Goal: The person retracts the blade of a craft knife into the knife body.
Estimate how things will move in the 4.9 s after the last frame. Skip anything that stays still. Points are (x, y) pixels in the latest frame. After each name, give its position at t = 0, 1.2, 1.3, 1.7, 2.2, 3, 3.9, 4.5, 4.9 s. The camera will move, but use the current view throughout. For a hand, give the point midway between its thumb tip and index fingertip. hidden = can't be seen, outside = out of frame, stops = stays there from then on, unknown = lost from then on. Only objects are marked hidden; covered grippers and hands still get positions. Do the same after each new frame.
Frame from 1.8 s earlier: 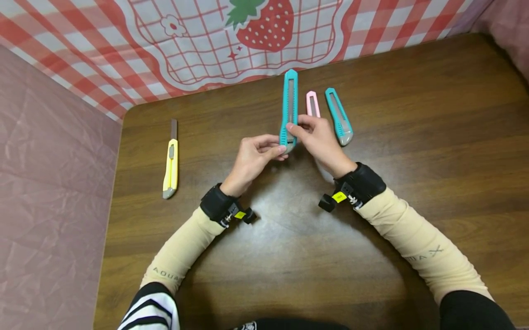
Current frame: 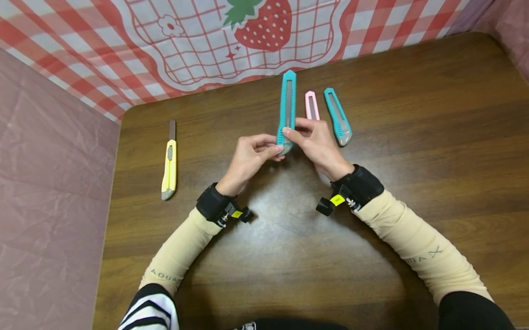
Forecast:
yellow craft knife: (170, 168) (170, 168) (170, 168) (170, 168) (170, 168) (170, 168) (176, 163) (258, 148) (281, 145)
left hand: (288, 144) (286, 135) (287, 133) (292, 132) (292, 132) (223, 136) (187, 154) (270, 140) (292, 138)
right hand: (287, 129) (306, 110) (308, 109) (309, 106) (308, 107) (303, 110) (302, 112) (283, 133) (290, 124)

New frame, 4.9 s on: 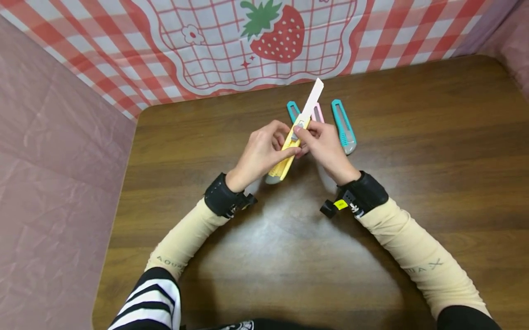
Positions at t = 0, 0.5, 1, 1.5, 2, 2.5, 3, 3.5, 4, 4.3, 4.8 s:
yellow craft knife: (289, 148) (304, 141) (307, 141) (309, 141) (309, 143) (309, 143) (308, 141) stops
left hand: (299, 143) (309, 160) (310, 170) stops
right hand: (298, 130) (308, 121) (313, 123) stops

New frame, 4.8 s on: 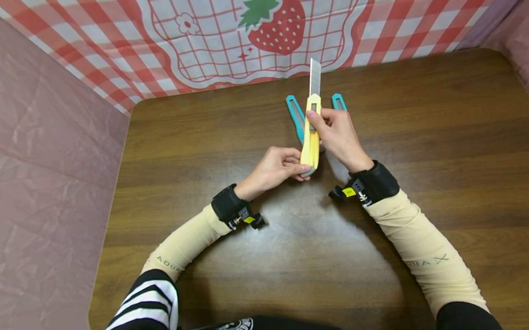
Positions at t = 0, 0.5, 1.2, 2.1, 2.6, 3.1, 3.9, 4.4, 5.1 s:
yellow craft knife: (312, 135) (310, 131) (311, 131) (309, 131) (307, 132) (308, 128) (310, 126) (309, 126) (305, 124)
left hand: (314, 166) (312, 163) (313, 162) (313, 163) (312, 162) (310, 157) stops

